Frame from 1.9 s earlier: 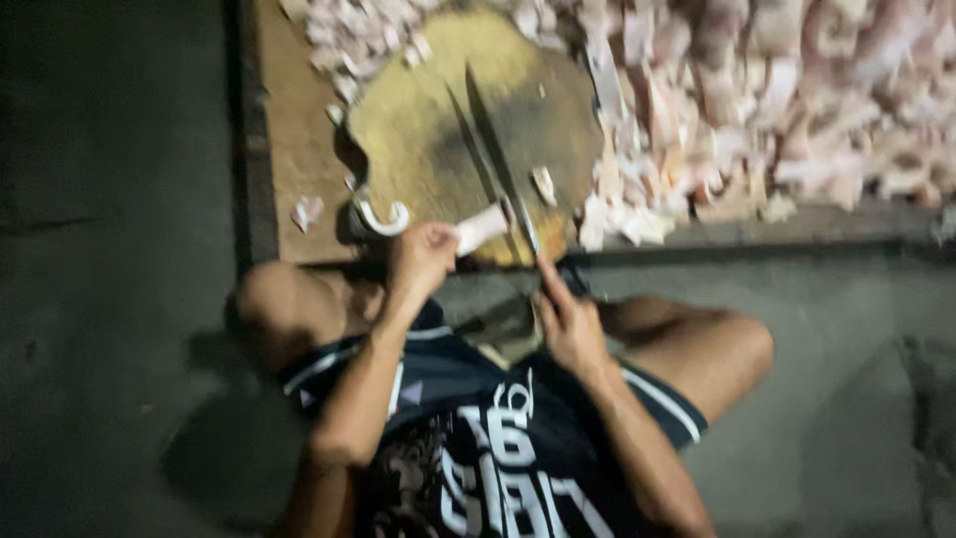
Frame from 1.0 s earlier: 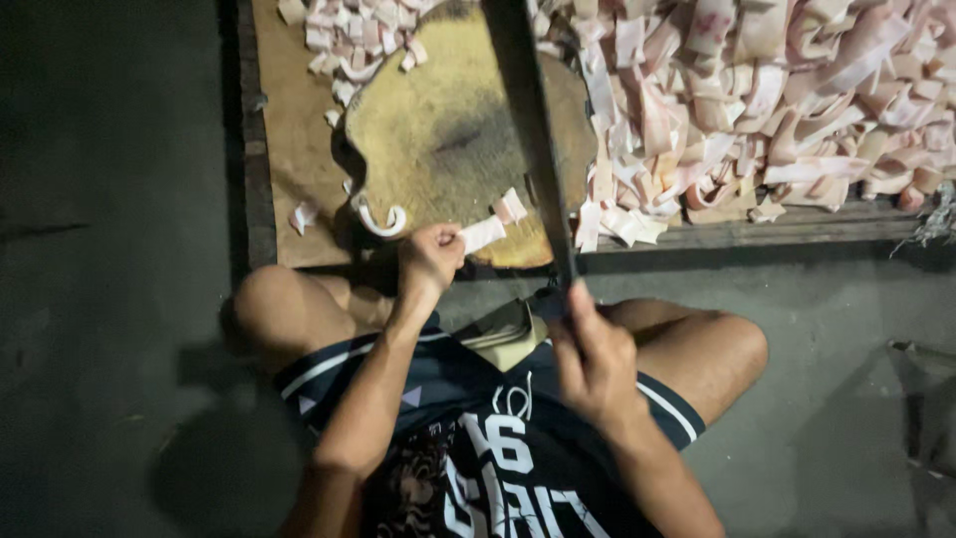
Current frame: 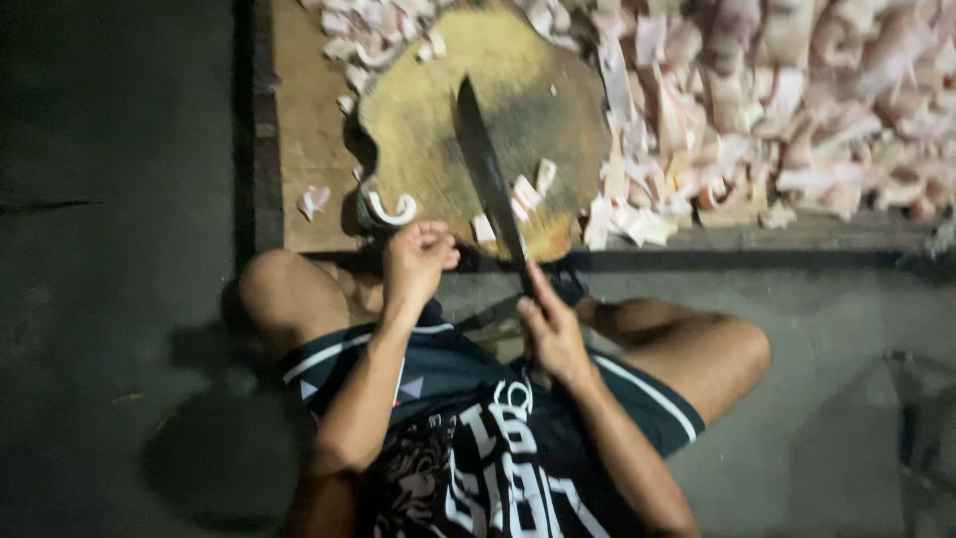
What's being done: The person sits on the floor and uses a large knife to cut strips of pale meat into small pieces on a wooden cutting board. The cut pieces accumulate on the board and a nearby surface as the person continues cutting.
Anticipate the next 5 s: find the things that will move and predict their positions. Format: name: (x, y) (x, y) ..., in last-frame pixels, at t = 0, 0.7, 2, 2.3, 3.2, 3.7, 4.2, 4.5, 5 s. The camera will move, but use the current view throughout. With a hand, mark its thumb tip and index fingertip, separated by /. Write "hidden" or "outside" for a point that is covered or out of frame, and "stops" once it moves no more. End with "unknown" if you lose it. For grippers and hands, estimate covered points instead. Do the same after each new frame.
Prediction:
large dark-bladed knife: (500, 214) (638, 194) (564, 217) (561, 225) (547, 194) (541, 210) (524, 215) (556, 177) (559, 207)
short pale meat strip: (484, 229) (467, 127) hidden hidden hidden hidden hidden hidden hidden
curled white meat strip: (391, 215) (391, 215) (443, 236) (458, 238) (503, 217) (500, 213) (491, 211) (492, 206) (473, 209)
left hand: (450, 236)/(448, 229) (458, 82)/(464, 69) (429, 227)/(433, 212) (481, 220)/(494, 191) (476, 233)/(472, 227) (464, 231)/(466, 223) (467, 226)/(465, 225) (471, 226)/(467, 221) (468, 214)/(462, 206)
right hand: (522, 302)/(533, 263) (605, 307)/(635, 268) (565, 296)/(585, 253) (565, 299)/(581, 256) (570, 330)/(586, 282) (562, 318)/(567, 271) (548, 323)/(554, 276) (572, 336)/(584, 290) (567, 324)/(582, 281)

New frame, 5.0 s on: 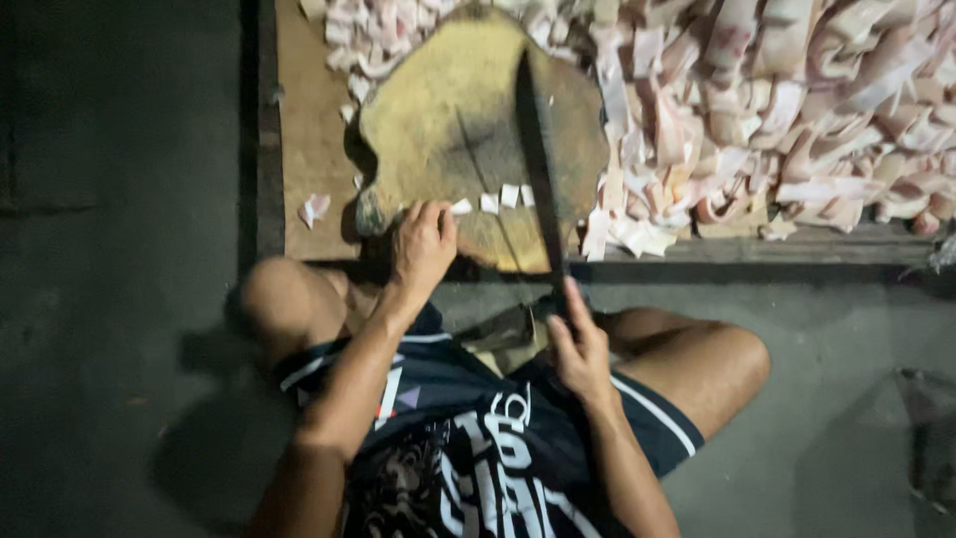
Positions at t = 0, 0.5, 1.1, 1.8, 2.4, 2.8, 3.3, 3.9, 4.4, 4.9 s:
large dark-bladed knife: (547, 206) (632, 202) (603, 208) (577, 211) (623, 224) (602, 220) (626, 215) (594, 216) (573, 199) (566, 202)
flat pale meat strip: hidden hidden hidden hidden (639, 179) (591, 240) (540, 234) (549, 213) (526, 222) (531, 221)
pink-tinged meat strip: hidden hidden hidden hidden (573, 134) (490, 179) (441, 171) stops
bent beige meat strip: hidden hidden hidden hidden hidden (489, 251) (453, 182) stops
left hand: (455, 213)/(449, 205) (500, 177)/(505, 167) (441, 123)/(453, 102) (692, 150)/(706, 140) (596, 114)/(588, 74) (505, 187)/(509, 157) (545, 240)/(534, 228) (537, 213)/(533, 205) (504, 237)/(497, 223) (498, 233)/(498, 217)
right hand: (553, 324)/(569, 282) (600, 312)/(632, 273) (589, 301)/(614, 260) (580, 311)/(590, 267) (609, 310)/(632, 268) (594, 307)/(619, 264) (603, 301)/(631, 261) (591, 311)/(611, 271) (586, 306)/(599, 260) (580, 305)/(588, 260)

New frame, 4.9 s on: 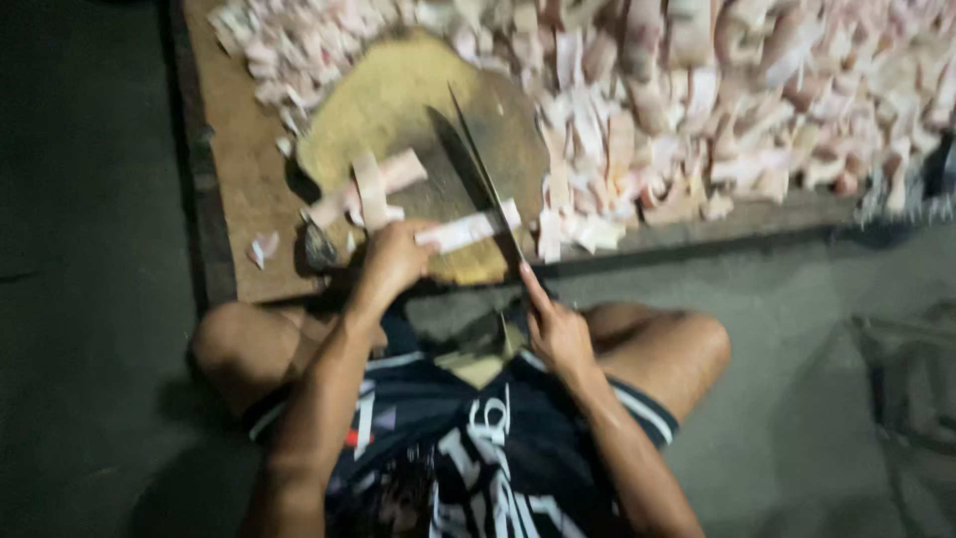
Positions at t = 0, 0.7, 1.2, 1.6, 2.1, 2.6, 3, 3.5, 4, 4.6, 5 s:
large dark-bladed knife: (497, 206) (508, 216) (494, 217) (512, 167) (510, 161) (492, 194) (470, 221) (609, 204) (574, 198) (539, 216) (542, 219)
left hand: (438, 244)/(436, 228) (441, 244)/(446, 232) (450, 244)/(448, 231) (451, 239)/(451, 232) (454, 236)/(452, 230) (452, 234)/(452, 230) (454, 236)/(451, 232) (533, 222)/(528, 189) (379, 31)/outside (431, 120)/(441, 104) (386, 128)/(375, 120)
right hand: (527, 304)/(527, 259) (533, 312)/(535, 268) (527, 314)/(527, 267) (547, 326)/(549, 279) (545, 326)/(550, 279) (529, 323)/(534, 278) (507, 328)/(511, 282) (587, 312)/(617, 273) (575, 306)/(593, 265) (550, 294)/(562, 253) (558, 293)/(569, 251)

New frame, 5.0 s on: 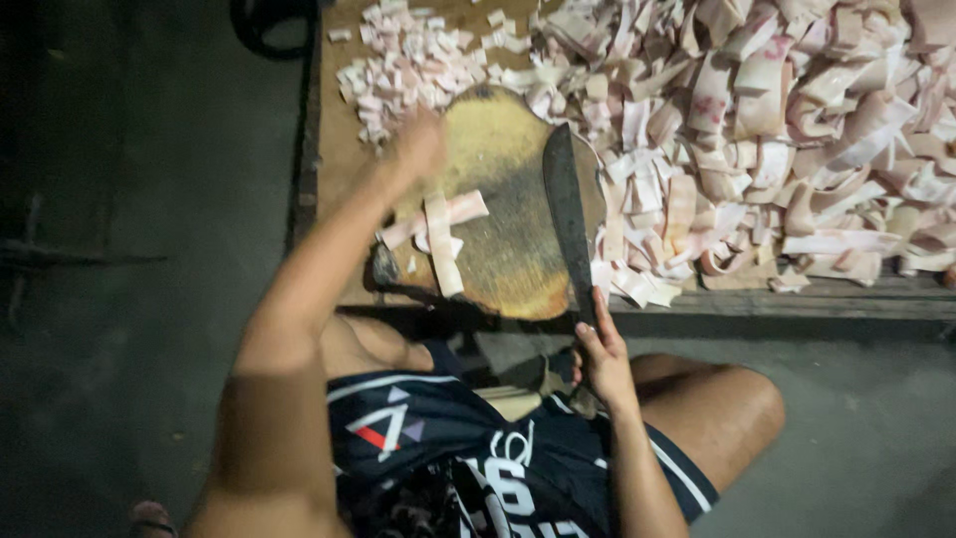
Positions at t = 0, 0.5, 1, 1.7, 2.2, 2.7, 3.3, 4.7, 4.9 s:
large dark-bladed knife: (574, 251) (575, 260) (571, 262) (556, 258) (547, 238) (551, 207) (576, 210) (565, 197) (529, 210)
pink-tinged meat strip: (435, 220) (421, 208) (389, 184) (506, 253) (486, 273) (501, 269) (495, 278) (494, 267) (501, 269)
bent beige meat strip: (442, 245) (437, 231) (410, 225) stops
left hand: (444, 154)/(436, 146) (417, 159)/(421, 153) (412, 142)/(427, 133) (498, 245)/(487, 220) (456, 282)/(447, 266) (462, 286)/(458, 281) (464, 284)/(462, 279) (476, 279)/(477, 271) (481, 278)/(481, 271)
right hand: (579, 326)/(598, 287) (584, 332)/(599, 293) (582, 329)/(597, 288) (573, 325)/(577, 296) (555, 345)/(567, 304) (573, 360)/(582, 312) (577, 327)/(593, 282) (568, 337)/(585, 290) (550, 355)/(555, 309)

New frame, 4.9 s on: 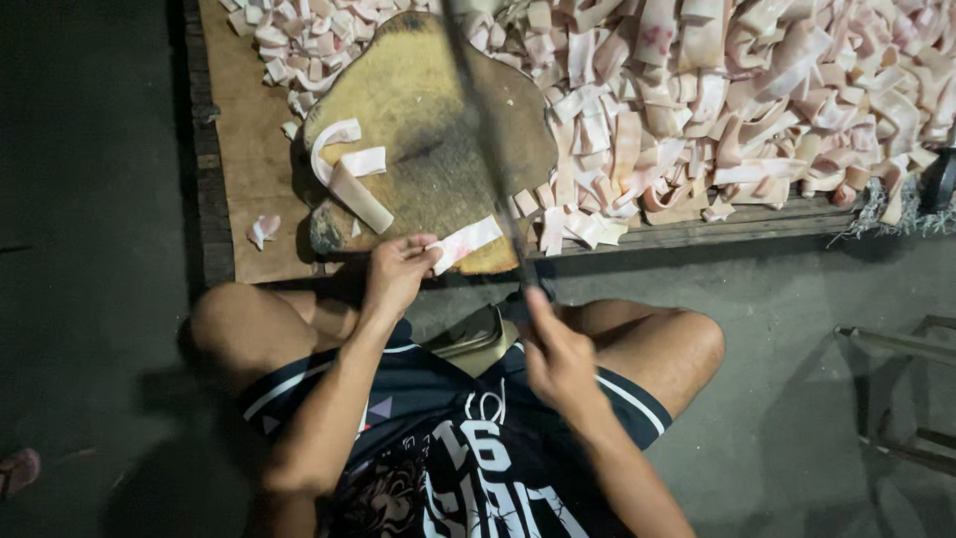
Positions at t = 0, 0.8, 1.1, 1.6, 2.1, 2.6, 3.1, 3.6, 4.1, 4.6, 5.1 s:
large dark-bladed knife: (496, 179) (486, 224) (524, 164) (486, 199) (468, 210) (500, 176) (475, 239) (610, 181) (632, 207) (547, 209) (536, 230)
left hand: (437, 253)/(435, 244) (445, 243)/(439, 231) (446, 242)/(441, 234) (445, 239)/(441, 232) (449, 235)/(444, 227) (414, 250)/(412, 241) (417, 253)/(411, 243) (530, 222)/(486, 174) (506, 191)/(508, 177) outside (323, 134)/(312, 120)
right hand: (530, 331)/(535, 285) (510, 317)/(516, 272) (543, 322)/(557, 274) (509, 308)/(516, 262) (497, 328)/(501, 280) (525, 346)/(536, 303) (495, 328)/(506, 281) (580, 304)/(613, 256) (605, 301)/(636, 259) (544, 302)/(566, 255) (530, 304)/(551, 261)

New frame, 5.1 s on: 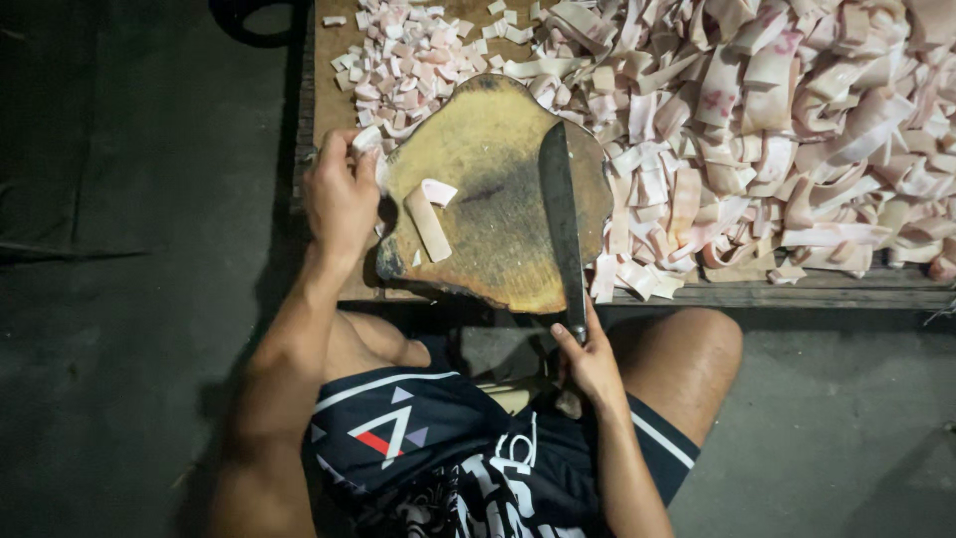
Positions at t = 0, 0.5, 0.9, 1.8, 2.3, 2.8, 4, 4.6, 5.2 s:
large dark-bladed knife: (568, 257) (567, 253) (570, 243) outside (610, 189) (540, 218) (532, 234) (522, 224) (512, 242)
long white meat strip: (370, 152) (520, 228) (509, 258) (511, 249) (506, 259) (500, 258) (497, 260) (495, 253) (496, 263)
left hand: (375, 152)/(367, 140) (480, 224)/(476, 206) (461, 254)/(463, 249) (473, 268)/(470, 251) (463, 269)/(463, 261) (458, 271)/(461, 263) (456, 266)/(459, 257) (471, 264)/(475, 255) (475, 271)/(474, 263)
right hand: (554, 328)/(581, 289) (581, 314)/(585, 283) (573, 321)/(594, 282) outside (602, 330)/(629, 285) (548, 318)/(561, 272) (547, 322)/(556, 276) (547, 332)/(551, 286) (535, 351)/(540, 304)

